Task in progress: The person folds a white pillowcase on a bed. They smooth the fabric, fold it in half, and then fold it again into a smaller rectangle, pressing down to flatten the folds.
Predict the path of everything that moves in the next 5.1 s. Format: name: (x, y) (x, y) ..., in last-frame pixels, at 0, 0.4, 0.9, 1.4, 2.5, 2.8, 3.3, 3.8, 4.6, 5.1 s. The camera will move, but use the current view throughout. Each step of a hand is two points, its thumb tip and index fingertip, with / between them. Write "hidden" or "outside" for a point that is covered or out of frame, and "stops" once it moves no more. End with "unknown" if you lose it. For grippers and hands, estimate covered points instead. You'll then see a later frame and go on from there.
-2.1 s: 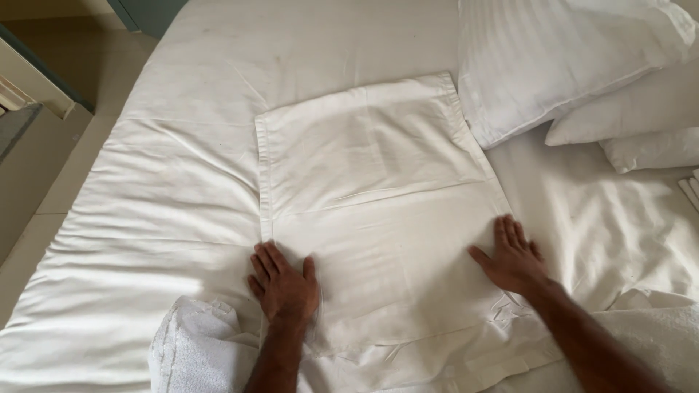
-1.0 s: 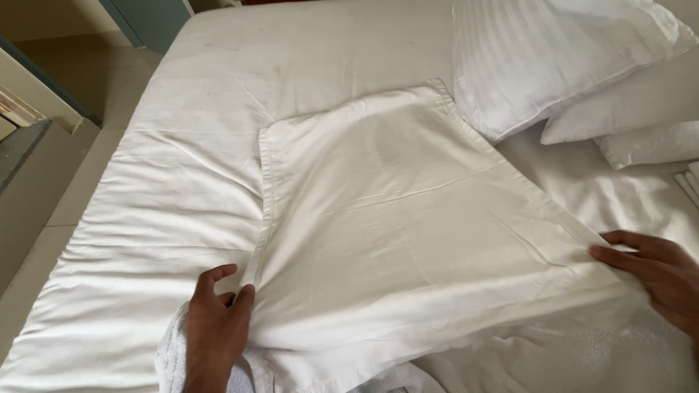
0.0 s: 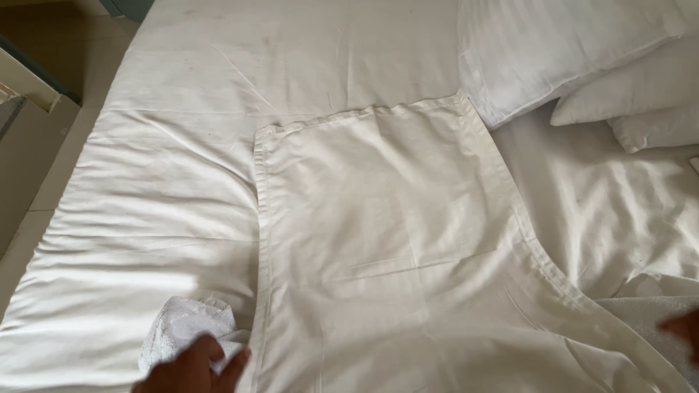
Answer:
left hand: (245, 363)/(217, 371) (281, 264)/(264, 267) (266, 277)/(259, 281) (348, 270)/(338, 239) (347, 255)/(318, 220) (348, 261)/(326, 228) (339, 254)/(316, 224) (339, 254)/(312, 225) (333, 253)/(304, 226) (321, 249)/(282, 228)
right hand: (658, 224)/(635, 221) (523, 228)/(528, 222) (532, 244)/(547, 254) (448, 255)/(446, 214) (484, 233)/(490, 201) (387, 296)/(384, 253) (427, 250)/(444, 212) (509, 211)/(542, 188) (466, 240)/(490, 208) (479, 229)/(505, 205)

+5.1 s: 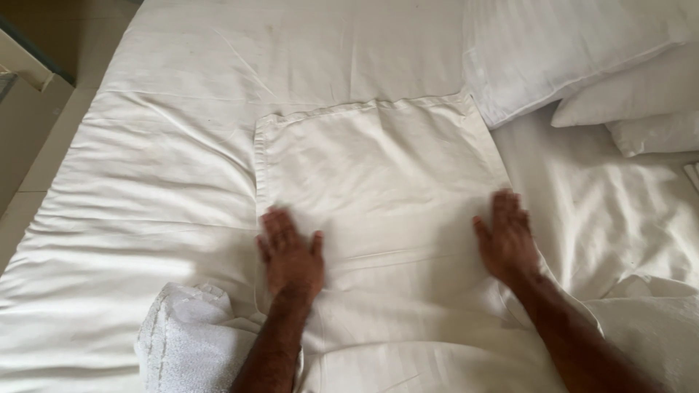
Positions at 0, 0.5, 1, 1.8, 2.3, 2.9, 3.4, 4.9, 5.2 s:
white pillowcase: (393, 251) (393, 251) (393, 251) (393, 251) (393, 251) (398, 247) (398, 250) (392, 214) (393, 214)
left hand: (319, 230)/(281, 208) (333, 231)/(304, 203) (310, 227)/(272, 209) (337, 230)/(316, 201) (316, 223)/(287, 199) (266, 237)/(247, 233) (257, 247)/(255, 256) (324, 224)/(290, 197) (308, 227)/(268, 208)
right hand: (478, 216)/(505, 193) (425, 235)/(437, 198) (452, 219)/(473, 191) (407, 233)/(413, 196) (437, 218)/(449, 186) (496, 214)/(521, 189) (528, 215)/(529, 221) (466, 219)/(482, 190) (489, 211)/(514, 186)

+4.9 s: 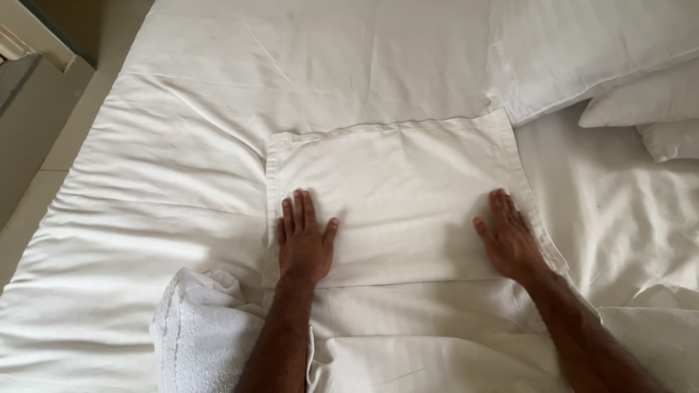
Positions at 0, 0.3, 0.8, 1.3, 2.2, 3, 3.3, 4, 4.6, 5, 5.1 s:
left hand: (336, 219)/(303, 191) (320, 222)/(280, 202) (386, 257)/(372, 216) (332, 226)/(294, 205) (342, 228)/(308, 202) (378, 245)/(363, 207) (357, 230)/(331, 198) (384, 244)/(370, 206) (371, 234)/(348, 201) (353, 228)/(318, 202) (350, 226)/(313, 202)
right hand: (479, 221)/(496, 192) (502, 214)/(530, 190) (426, 254)/(427, 217) (463, 234)/(481, 204) (451, 242)/(463, 208) (438, 245)/(452, 207) (459, 231)/(479, 199) (456, 231)/(480, 200) (449, 238)/(460, 204) (461, 231)/(475, 200) (467, 227)/(484, 198)

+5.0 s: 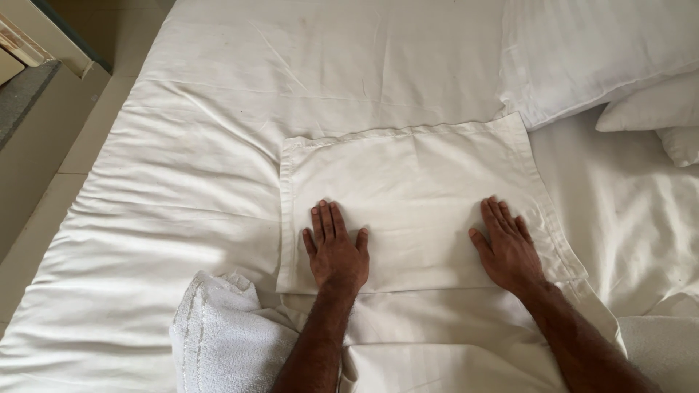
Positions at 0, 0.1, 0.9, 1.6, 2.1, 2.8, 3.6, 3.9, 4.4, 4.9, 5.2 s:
left hand: (364, 229)/(329, 203) (361, 228)/(324, 203) (401, 244)/(394, 209) (362, 228)/(330, 203) (401, 238)/(392, 204) (356, 209)/(323, 182) (343, 231)/(308, 209) (357, 237)/(323, 209) (343, 225)/(310, 202) (344, 223)/(309, 202) (348, 223)/(317, 198)
right hand: (473, 233)/(487, 202) (479, 229)/(497, 199) (431, 237)/(434, 201) (476, 220)/(499, 192) (420, 245)/(413, 213) (436, 217)/(444, 183) (455, 233)/(480, 200) (455, 236)/(481, 204) (458, 233)/(482, 201) (499, 209)/(520, 182) (524, 194)/(528, 186)

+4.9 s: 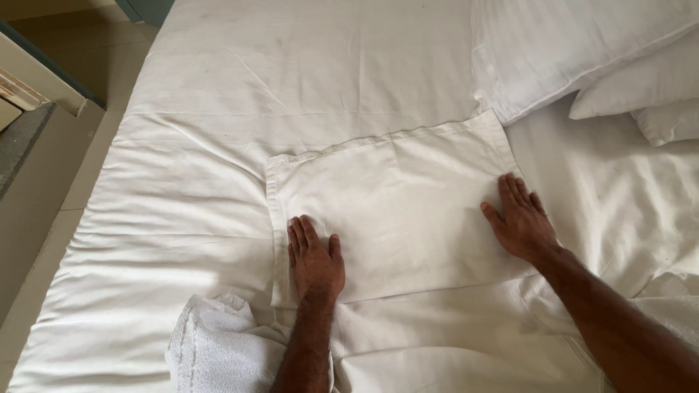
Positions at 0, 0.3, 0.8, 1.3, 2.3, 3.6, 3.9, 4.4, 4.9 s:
white pillowcase: (404, 214) (401, 216) (404, 213) (402, 220) (402, 220) (408, 219) (410, 220) (418, 234) (416, 239)
left hand: (334, 235)/(299, 218) (338, 236)/(305, 214) (344, 238)/(310, 213) (354, 242)/(333, 211) (376, 258)/(358, 225) (282, 254)/(265, 260) (265, 252)/(274, 264) (268, 286)/(265, 306) (290, 270)/(266, 259)
right hand: (485, 207)/(504, 178) (508, 190)/(512, 181) (514, 170)/(521, 171) (442, 213)/(452, 179) (443, 249)/(450, 209) (532, 203)/(542, 203) (540, 200)/(540, 202) (578, 224)/(576, 227) (572, 225)/(591, 232)

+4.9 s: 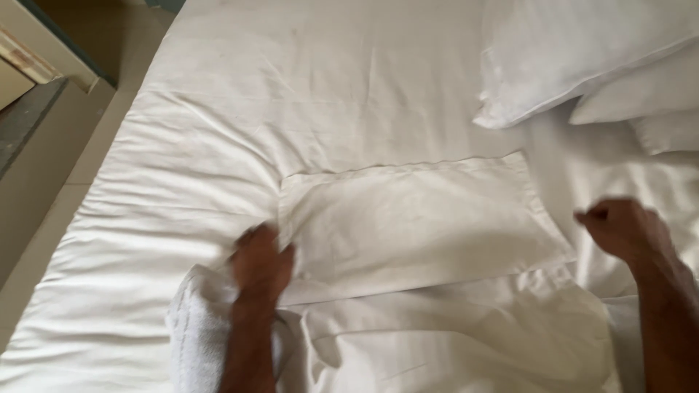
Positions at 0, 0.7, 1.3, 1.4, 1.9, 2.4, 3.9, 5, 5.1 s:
left hand: (296, 247)/(274, 235) (327, 200)/(297, 180) (390, 236)/(379, 201) (385, 236)/(372, 201) (343, 221)/(314, 197) (323, 215)/(287, 201) (380, 214)/(368, 182) (339, 195)/(305, 174) (341, 198)/(307, 175)
right hand: (572, 224)/(590, 232) (512, 195)/(529, 168) (424, 239)/(429, 198) (421, 241)/(430, 199) (450, 232)/(470, 196) (473, 219)/(501, 191) (402, 218)/(407, 184) (458, 186)/(478, 156) (461, 186)/(484, 157)

